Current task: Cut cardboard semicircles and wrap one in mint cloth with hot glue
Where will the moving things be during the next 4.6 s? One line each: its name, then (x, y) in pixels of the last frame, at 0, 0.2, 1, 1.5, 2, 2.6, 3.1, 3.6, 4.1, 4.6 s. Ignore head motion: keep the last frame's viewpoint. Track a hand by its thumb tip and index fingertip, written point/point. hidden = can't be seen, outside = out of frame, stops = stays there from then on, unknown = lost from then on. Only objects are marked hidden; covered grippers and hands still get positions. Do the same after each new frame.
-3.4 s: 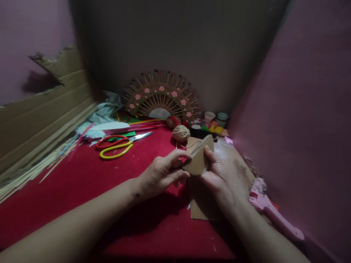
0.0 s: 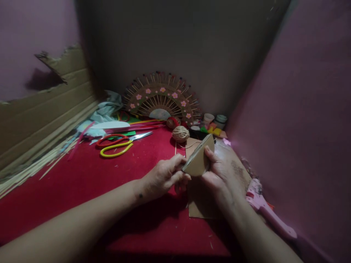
cardboard semicircle: (199, 158) (201, 157) (203, 156) (198, 157) (193, 169) (192, 170) (192, 168) (195, 159) stops
cardboard semicircle: (196, 153) (198, 151) (200, 150) (199, 149) (194, 163) (194, 165) (194, 162) (191, 153) (193, 158) (194, 156)
left hand: (187, 173)/(189, 169) (191, 178)/(190, 170) (191, 166)/(189, 173) (187, 170)/(187, 170) (186, 169)/(187, 170) (185, 170)/(187, 170) (188, 172)/(190, 168) (191, 177)/(190, 174) (187, 178)/(183, 184) (192, 178)/(190, 157)

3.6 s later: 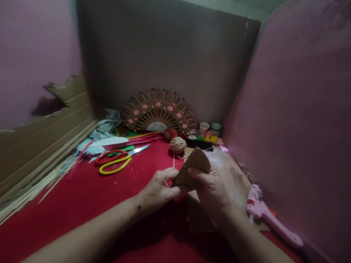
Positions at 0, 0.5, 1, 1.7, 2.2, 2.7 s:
left hand: (189, 188)/(189, 185) (186, 190)/(182, 196) (190, 190)/(187, 168) (194, 192)/(191, 163) (189, 183)/(191, 164) (180, 173)/(186, 178)
right hand: (188, 170)/(189, 161) (194, 172)/(195, 164) (197, 163)/(195, 160) (194, 165)/(189, 162) stops

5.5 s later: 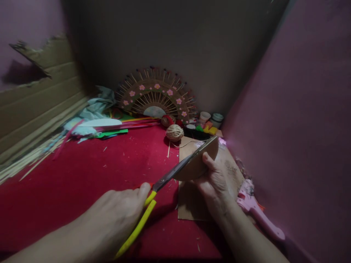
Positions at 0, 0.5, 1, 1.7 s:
red and yellow scissors: hidden hidden (148, 167) (156, 146)
cardboard semicircle: (197, 162) (196, 162) (195, 163) (188, 166)
cardboard semicircle: (195, 156) (194, 155) (192, 157) (177, 155)
right hand: (202, 154)/(201, 147) (201, 152)/(200, 147) (201, 152)/(199, 148) (191, 155)/(190, 149)

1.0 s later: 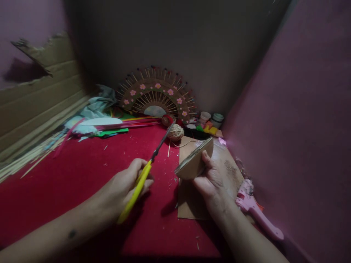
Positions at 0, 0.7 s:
red and yellow scissors: (149, 166) (157, 145)
cardboard semicircle: (195, 162) (188, 165)
cardboard semicircle: (192, 156) (177, 154)
left hand: (156, 178)/(149, 176) (170, 160)/(156, 150)
right hand: (201, 152)/(199, 148) (192, 155)/(191, 149)

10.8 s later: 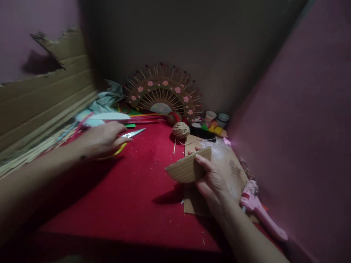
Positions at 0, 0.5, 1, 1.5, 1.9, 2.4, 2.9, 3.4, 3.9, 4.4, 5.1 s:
cardboard semicircle: (189, 167) (194, 161) (193, 168) (195, 188) (190, 161) (186, 154) (182, 155) (178, 166) (175, 156) (177, 160) (174, 157)
cardboard semicircle: hidden hidden (174, 140) (172, 142) (165, 138) (175, 146) (174, 150) hidden hidden hidden hidden
left hand: (133, 141)/(128, 141) (184, 161)/(181, 166) (169, 148)/(166, 149) (170, 153)/(172, 154) (170, 148)/(171, 149) (178, 157)/(182, 161) (182, 169)/(183, 171) (174, 145)/(173, 137) (169, 141)/(165, 146) (171, 147)/(169, 149) (170, 157)/(177, 144)
right hand: (196, 158)/(200, 150) (203, 152)/(203, 145) (187, 171)/(192, 154) (188, 169)/(195, 153) (190, 144)/(196, 134) (192, 140)/(199, 133) unknown

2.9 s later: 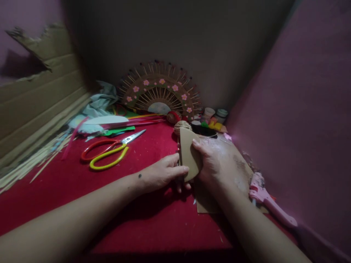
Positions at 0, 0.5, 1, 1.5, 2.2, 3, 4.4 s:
cardboard semicircle: (190, 154) (188, 166) (183, 156) (184, 160) (181, 157) (162, 121) hidden
cardboard semicircle: (181, 150) hidden hidden hidden hidden (186, 150) (184, 161)
left hand: (193, 169)/(192, 170) (182, 145)/(178, 137) (176, 141)/(171, 147) (177, 147)/(174, 149) (179, 158)/(183, 143) (157, 126)/(158, 119) (177, 166)/(183, 149)

